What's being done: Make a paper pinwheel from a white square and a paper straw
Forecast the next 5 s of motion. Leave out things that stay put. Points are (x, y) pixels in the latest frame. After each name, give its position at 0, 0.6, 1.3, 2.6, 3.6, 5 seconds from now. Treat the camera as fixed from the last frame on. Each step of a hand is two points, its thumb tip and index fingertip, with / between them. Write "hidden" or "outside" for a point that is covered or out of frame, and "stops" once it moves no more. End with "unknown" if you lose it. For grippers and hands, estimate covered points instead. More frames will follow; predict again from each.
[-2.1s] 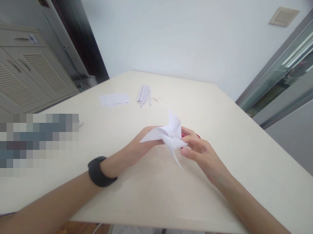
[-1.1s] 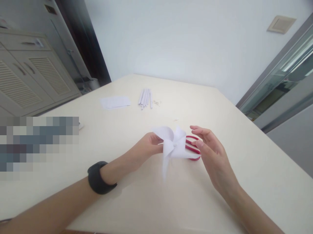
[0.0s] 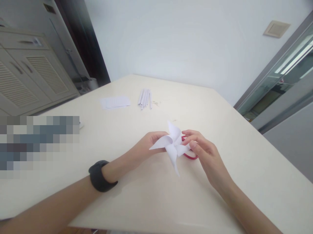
white paper pinwheel head: (174, 143) (177, 144) (180, 147) (176, 144) (185, 143) (187, 142)
left hand: (176, 148)/(176, 147) (175, 146)/(176, 148) (171, 148)/(175, 150) (172, 143)/(175, 144) (167, 142)/(171, 138) (142, 115)/(145, 114)
right hand: (189, 141)/(184, 148) (183, 148)/(182, 149) (183, 149)/(180, 149) (184, 146)/(181, 147) (190, 141)/(188, 147) (193, 140)/(190, 144)

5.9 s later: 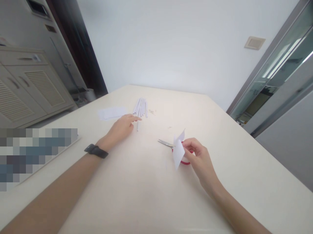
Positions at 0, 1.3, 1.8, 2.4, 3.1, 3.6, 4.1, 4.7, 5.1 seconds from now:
white paper pinwheel head: (179, 149) (184, 146) (190, 144) (188, 144) (188, 145) (188, 144) (187, 145) stops
white paper straw: (138, 122) (146, 146) (153, 152) (154, 159) (152, 165) (152, 165) (151, 164) (173, 142) (177, 144)
left hand: (131, 125)/(140, 123) (174, 139)/(174, 138) (170, 135)/(175, 133) (174, 141)/(179, 138) (176, 145)/(179, 139) (176, 144)/(179, 139) (176, 144)/(179, 139) (175, 143)/(180, 138) (176, 147)/(181, 142)
right hand: (184, 146)/(182, 150) (187, 144)/(186, 146) (194, 142)/(193, 146) (192, 143)/(193, 149) (190, 143)/(190, 148) (189, 143)/(190, 149) (188, 144)/(189, 148) (187, 145)/(184, 144) (185, 145)/(186, 148)

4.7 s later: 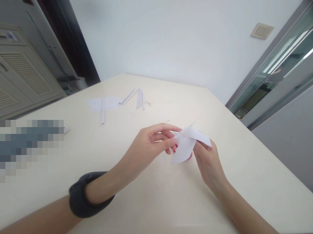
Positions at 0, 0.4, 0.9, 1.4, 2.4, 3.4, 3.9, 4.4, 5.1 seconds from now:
white paper pinwheel head: (188, 140) (187, 141) (185, 140) (182, 127) (169, 112) (155, 104) (148, 102) stops
white paper straw: (174, 137) (178, 139) (178, 138) (144, 163) (146, 171) (162, 157) (163, 148) stops
left hand: (176, 139)/(182, 132) (178, 143)/(183, 137) (178, 139)/(182, 137) (174, 133)/(181, 131) (165, 124)/(168, 123) (143, 109)/(153, 108) (138, 99)/(147, 99) (139, 99)/(146, 97) (143, 99)/(149, 97)
right hand: (190, 140)/(186, 140) (188, 140)/(188, 144) (189, 139)/(188, 143) (189, 137)/(189, 146) (154, 202)/(141, 174) (162, 168)/(155, 169) (169, 161)/(162, 162) stops

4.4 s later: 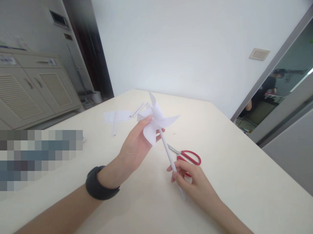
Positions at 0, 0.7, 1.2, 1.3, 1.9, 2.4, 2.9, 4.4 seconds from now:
white paper pinwheel head: (156, 120) (157, 119) (160, 118) (162, 117) (166, 115) (159, 118) (155, 118) (185, 104)
white paper straw: (171, 160) (171, 160) (173, 159) (173, 159) (176, 156) (172, 152) (170, 152) (177, 143)
left hand: (152, 117)/(157, 115) (155, 117)/(160, 115) (155, 116)/(165, 115) (158, 119)/(168, 119) (156, 116)/(165, 117) (154, 116)/(163, 113) (156, 118)/(164, 114) (179, 149)/(183, 144)
right hand: (176, 174)/(169, 174) (177, 175)/(168, 173) (177, 173)/(169, 173) (178, 172)/(170, 172) (179, 167)/(172, 166) (180, 170)/(172, 167) (179, 170)/(171, 168) (176, 162)/(172, 163)

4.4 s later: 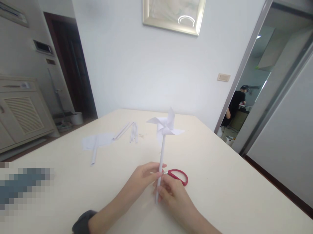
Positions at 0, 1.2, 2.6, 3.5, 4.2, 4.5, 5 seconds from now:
white paper pinwheel head: (166, 125) (156, 123) (189, 134) (190, 135) (191, 132) (188, 136) (190, 136)
white paper straw: (161, 165) (155, 158) (167, 159) (169, 159) (169, 156) stops
left hand: (162, 172)/(167, 165) (156, 166)/(163, 166) (154, 169)/(162, 173) (155, 171)/(163, 175) (156, 172)/(162, 172) stops
right hand: (160, 186)/(156, 189) (163, 171)/(157, 173) (189, 147)/(192, 142) (193, 144)/(189, 143) (195, 144)/(192, 144) (192, 145)/(189, 149) (193, 145)/(197, 156)

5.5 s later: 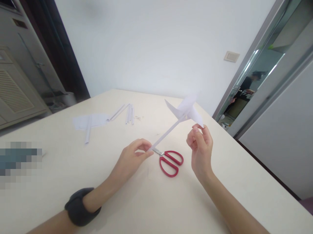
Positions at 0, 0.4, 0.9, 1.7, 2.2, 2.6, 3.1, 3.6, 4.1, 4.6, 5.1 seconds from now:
white paper pinwheel head: (185, 111) (181, 109) (189, 123) (183, 125) (181, 123) (176, 120) (178, 120) (180, 121) (180, 121) (174, 126) (169, 120)
white paper straw: (163, 137) (162, 135) (166, 141) (166, 143) (159, 140) (156, 139) (157, 139) (159, 141) (159, 142) (151, 138) (148, 134)
left hand: (152, 150)/(152, 150) (151, 150)/(149, 149) (151, 152)/(149, 151) (158, 153)/(161, 156) (155, 147)/(155, 151) (152, 146)/(153, 149) (153, 146)/(154, 149) (155, 148)/(156, 151) (154, 148)/(156, 151) (146, 141)/(148, 144) (142, 138)/(145, 138)
right hand: (195, 128)/(193, 130) (193, 128)/(190, 128) (195, 126)/(188, 136) (188, 130)/(185, 138) (183, 134)/(181, 139) (193, 124)/(192, 121) (180, 132)/(178, 130) (181, 132)/(177, 128) (185, 130)/(181, 130) (185, 129)/(188, 121) (189, 128)/(193, 116)

